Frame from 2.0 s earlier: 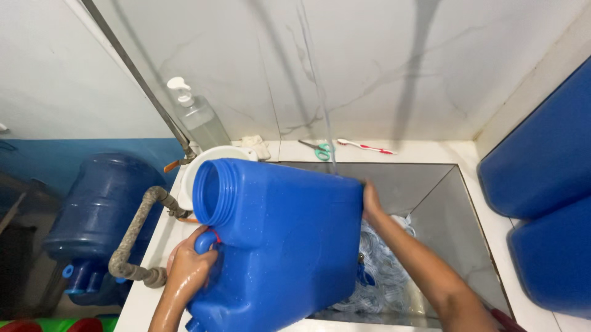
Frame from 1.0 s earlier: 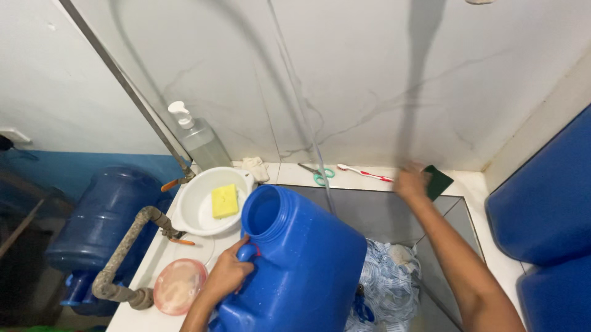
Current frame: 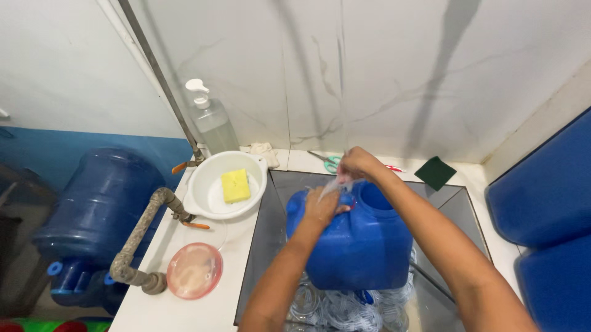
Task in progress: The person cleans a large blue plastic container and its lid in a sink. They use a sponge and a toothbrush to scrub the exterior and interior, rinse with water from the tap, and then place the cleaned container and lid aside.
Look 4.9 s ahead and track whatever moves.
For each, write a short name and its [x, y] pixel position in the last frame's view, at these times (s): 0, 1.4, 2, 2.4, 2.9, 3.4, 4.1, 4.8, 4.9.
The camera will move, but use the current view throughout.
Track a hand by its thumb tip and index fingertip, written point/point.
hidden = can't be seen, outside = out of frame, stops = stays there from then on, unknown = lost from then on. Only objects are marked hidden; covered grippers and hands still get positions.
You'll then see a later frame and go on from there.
large blue plastic jerry can: [351, 238] [318, 211] [267, 199] [254, 193] [359, 212] [453, 230] [491, 228] stops
clear water hose: [344, 115] [347, 133] stops
orange valve lever: [197, 225] [197, 225] [197, 225] [197, 225] [197, 225] [197, 225] [190, 208] stops
left hand: [348, 210]/[340, 192] [268, 238]/[279, 241] [179, 280]/[197, 260] [165, 284]/[186, 267] [204, 241]/[206, 210] [556, 245]/[538, 166] [180, 191]/[183, 194] [177, 200]/[172, 191] [177, 200]/[171, 192]
right hand: [342, 167]/[339, 171] [310, 140]/[316, 103] [314, 79]/[325, 67] [301, 81]/[312, 74] [421, 182]/[432, 166] [375, 250]/[379, 235] [380, 253]/[384, 238] stops

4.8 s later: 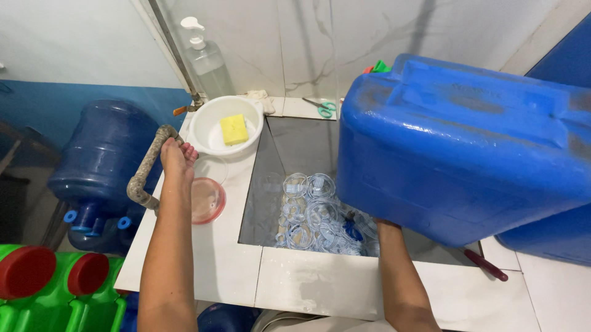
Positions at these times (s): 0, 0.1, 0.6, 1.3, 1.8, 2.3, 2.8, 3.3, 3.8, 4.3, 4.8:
large blue plastic jerry can: [462, 152] [462, 149] [458, 152] [439, 142] [405, 130] [406, 163] [397, 207] [390, 218] stops
translucent red-rimmed lid: [206, 200] [206, 200] [206, 200] [206, 200] [206, 200] [211, 187] [208, 185] [323, 145] [339, 155] [325, 144] [316, 129]
clear water hose: [334, 64] [334, 64] [334, 64] [334, 64] [334, 64] [334, 64] [334, 64] [340, 36] [340, 41] [341, 32] [339, 29]
orange valve lever: [187, 153] [188, 153] [189, 156] [199, 160] stops
left hand: [178, 142]/[172, 136] [179, 143]/[172, 137] [189, 148]/[175, 139] [205, 141]/[193, 133] [254, 133]/[257, 122] [223, 201]/[202, 167] [221, 189]/[200, 154] [299, 120]/[331, 127] [327, 126]/[332, 131] [333, 130]/[333, 132] [314, 147]/[317, 143]
right hand: [369, 179]/[373, 169] [369, 179]/[373, 169] [369, 177]/[372, 168] [365, 176]/[368, 168] [355, 175]/[357, 167] [453, 158]/[458, 150] [411, 205]/[417, 184] [346, 99]/[344, 105] [338, 97]/[335, 101] [336, 91]/[332, 96] [334, 90]/[335, 94]

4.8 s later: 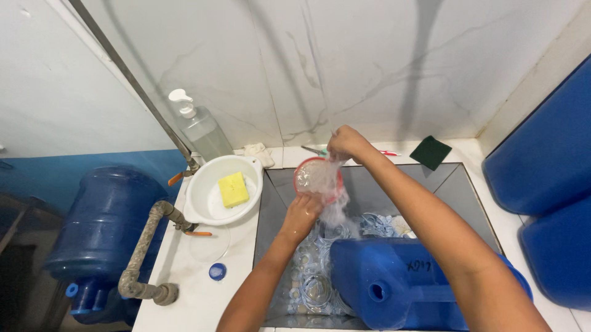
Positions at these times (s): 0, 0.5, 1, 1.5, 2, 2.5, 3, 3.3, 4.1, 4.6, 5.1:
translucent red-rimmed lid: [319, 180] [335, 168] [333, 159] [326, 162] [325, 154] [329, 158] [337, 180] [317, 157] [321, 169] [330, 163] [390, 145]
small blue screw cap: [217, 271] [217, 271] [217, 271] [217, 271] [217, 271] [217, 271] [217, 271] [217, 271] [211, 265] [298, 202] [329, 174]
clear water hose: [325, 100] [323, 95] [306, 94] [306, 94] [306, 94] [315, 90] [319, 94] [319, 95] [319, 105] stops
left hand: [317, 208]/[321, 203] [331, 177]/[334, 176] [293, 182]/[293, 169] [197, 177]/[175, 174] [234, 175]/[227, 158] [321, 170]/[322, 168] [327, 156]/[333, 160] [330, 174]/[330, 171] [223, 272]/[215, 264] [288, 195]/[296, 195] [328, 168]/[330, 166]
right hand: [331, 147]/[332, 151] [329, 142]/[327, 148] [337, 189]/[332, 185] [334, 189]/[319, 182] [333, 182]/[319, 173] [327, 148]/[323, 152] [324, 139]/[320, 146] [325, 135]/[321, 139] [347, 154]/[333, 154] [354, 146]/[340, 148] [407, 132]/[402, 123]

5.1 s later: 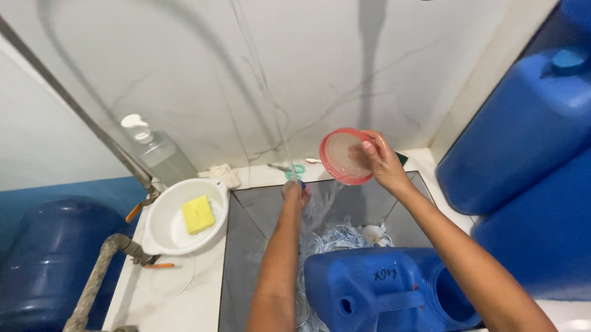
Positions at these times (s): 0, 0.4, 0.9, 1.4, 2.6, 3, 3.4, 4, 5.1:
translucent red-rimmed lid: [349, 156] [376, 162] [394, 175] [403, 183] [354, 214] [350, 210] [354, 207] [347, 215] [297, 235]
small blue screw cap: [300, 186] [302, 176] [302, 175] [317, 241] [347, 303] [349, 295] [346, 302] [353, 299] [351, 307]
left hand: [298, 180]/[300, 178] [302, 172]/[304, 171] [301, 174]/[302, 170] [322, 247]/[316, 237] [361, 304]/[338, 296] [359, 315]/[350, 298] [362, 306]/[334, 300] [350, 312]/[353, 299] [298, 261]/[297, 240]
right hand: [364, 143]/[360, 135] [402, 152]/[389, 142] [424, 164]/[410, 152] [442, 168]/[422, 162] [384, 206]/[373, 203] [381, 207]/[364, 204] [387, 206]/[374, 200] [381, 207]/[362, 200] [320, 195]/[317, 199]

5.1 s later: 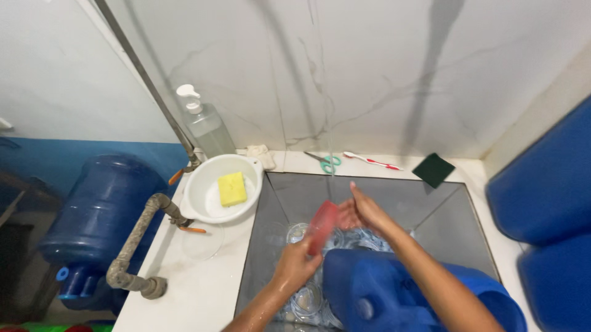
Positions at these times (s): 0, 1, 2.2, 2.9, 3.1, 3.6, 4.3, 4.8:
translucent red-rimmed lid: [322, 228] [268, 189] [255, 181] [218, 198] [203, 205] [195, 216] [194, 226] [197, 221]
teal-handled scissors: [325, 161] [304, 220] [300, 205] [248, 239] [236, 247] [237, 227] [227, 259] [238, 242]
left hand: [319, 253]/[321, 232] [269, 214]/[260, 182] [254, 213]/[244, 173] [226, 241]/[209, 189] [210, 251]/[196, 197] [183, 247]/[199, 208] [187, 268]/[199, 213] [195, 264]/[203, 214]
right hand: [350, 193]/[346, 196] [307, 219]/[307, 214] [297, 215]/[296, 210] [258, 243]/[259, 236] [243, 252]/[244, 244] [241, 243]/[239, 224] [252, 269]/[240, 249] [250, 258]/[243, 239]

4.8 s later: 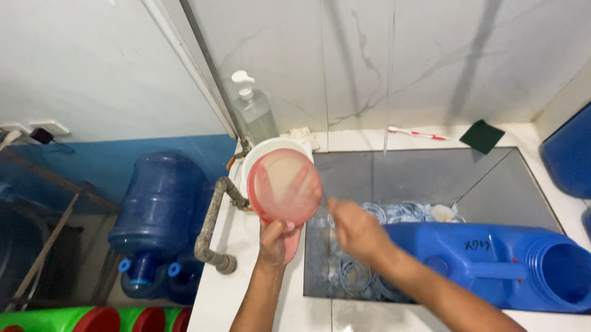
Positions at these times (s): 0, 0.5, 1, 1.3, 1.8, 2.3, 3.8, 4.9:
translucent red-rimmed lid: [284, 187] [283, 178] [279, 181] [279, 180] [278, 178] [279, 180] [442, 152] [358, 169]
teal-handled scissors: [325, 203] [322, 192] [312, 211] [318, 198] [316, 200] [322, 204] [462, 172] [419, 130]
left hand: [291, 224]/[287, 181] [293, 221]/[282, 177] [294, 221]/[280, 180] [294, 221]/[279, 182] [287, 219]/[276, 177] [278, 214]/[272, 170] [445, 149]/[431, 119] [332, 155]/[338, 152]
right hand: [337, 216]/[329, 199] [335, 224]/[323, 206] [326, 225]/[317, 207] [323, 216]/[318, 200] [322, 216]/[316, 201] [328, 209]/[322, 196] [457, 166]/[457, 163] [429, 144]/[422, 135]

